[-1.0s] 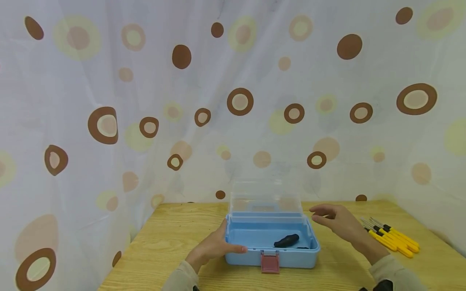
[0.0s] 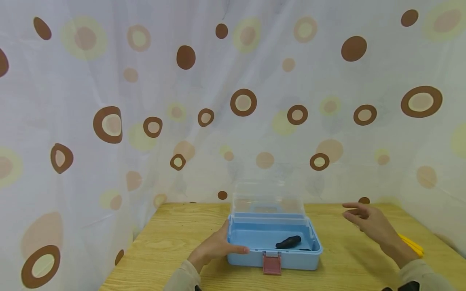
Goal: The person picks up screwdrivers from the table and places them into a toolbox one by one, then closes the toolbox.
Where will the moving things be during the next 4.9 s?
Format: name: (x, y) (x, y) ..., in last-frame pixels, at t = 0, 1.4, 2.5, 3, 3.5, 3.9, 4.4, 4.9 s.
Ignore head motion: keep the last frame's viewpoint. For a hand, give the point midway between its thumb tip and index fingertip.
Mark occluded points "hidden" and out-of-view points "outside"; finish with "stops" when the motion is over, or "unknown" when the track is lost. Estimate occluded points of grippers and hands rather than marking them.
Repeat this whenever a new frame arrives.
right hand: (344, 207) (366, 214) (376, 230) (375, 234) (375, 242) (377, 241) (380, 242) unknown

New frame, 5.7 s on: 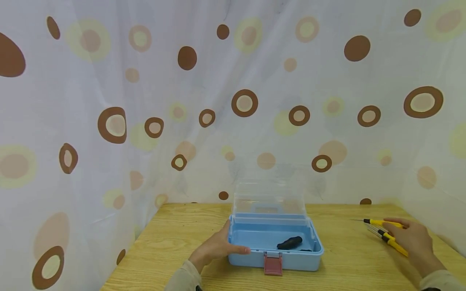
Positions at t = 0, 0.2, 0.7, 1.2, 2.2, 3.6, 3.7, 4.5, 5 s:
small yellow screwdriver with black collar: (378, 222) (376, 220) (370, 216) (362, 214) (347, 211) (309, 209) (307, 209) (297, 209) (288, 212)
right hand: (383, 217) (379, 215) (373, 210) unknown

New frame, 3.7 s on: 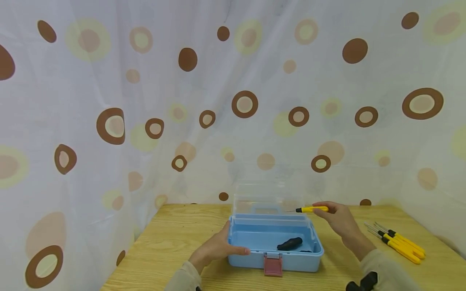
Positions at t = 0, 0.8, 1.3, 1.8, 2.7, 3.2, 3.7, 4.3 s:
small yellow screwdriver with black collar: (307, 209) (297, 210) (288, 212) (279, 217) stops
right hand: (315, 204) (304, 205) (297, 206) (298, 204) (303, 203) (314, 203) (325, 204) (339, 207)

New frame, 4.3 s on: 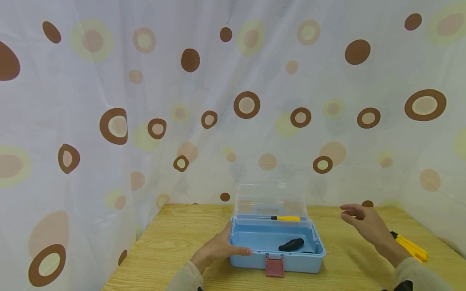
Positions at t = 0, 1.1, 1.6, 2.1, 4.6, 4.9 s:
right hand: (341, 208) (366, 213) (381, 219) (389, 227) unknown

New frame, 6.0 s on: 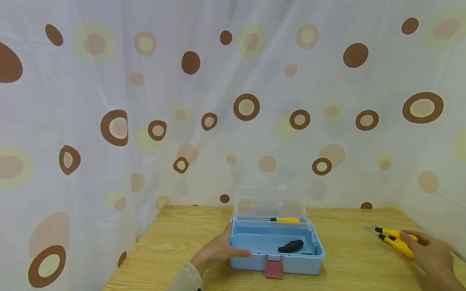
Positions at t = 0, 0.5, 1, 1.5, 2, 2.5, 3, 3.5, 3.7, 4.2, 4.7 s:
long yellow screwdriver with black collar: (390, 232) (379, 228) (365, 223) (346, 218) (331, 214) (320, 214) (308, 214) (297, 216) (291, 215) (286, 217) (289, 220)
right hand: (400, 230) (385, 224) (372, 216) (352, 212) (339, 209) (329, 208) (318, 208) (306, 209) (302, 209) (295, 211) (297, 211)

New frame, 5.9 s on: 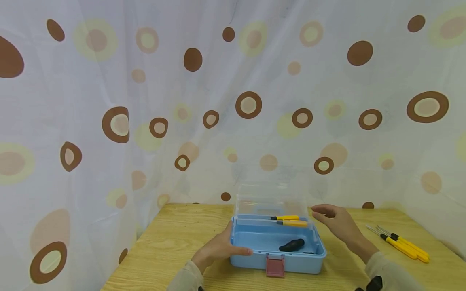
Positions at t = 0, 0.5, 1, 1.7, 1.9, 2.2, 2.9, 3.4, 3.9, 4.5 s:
right hand: (313, 209) (330, 207) (344, 207) (371, 211) (377, 214) (384, 217) (399, 235) (400, 242) (402, 247) (398, 242)

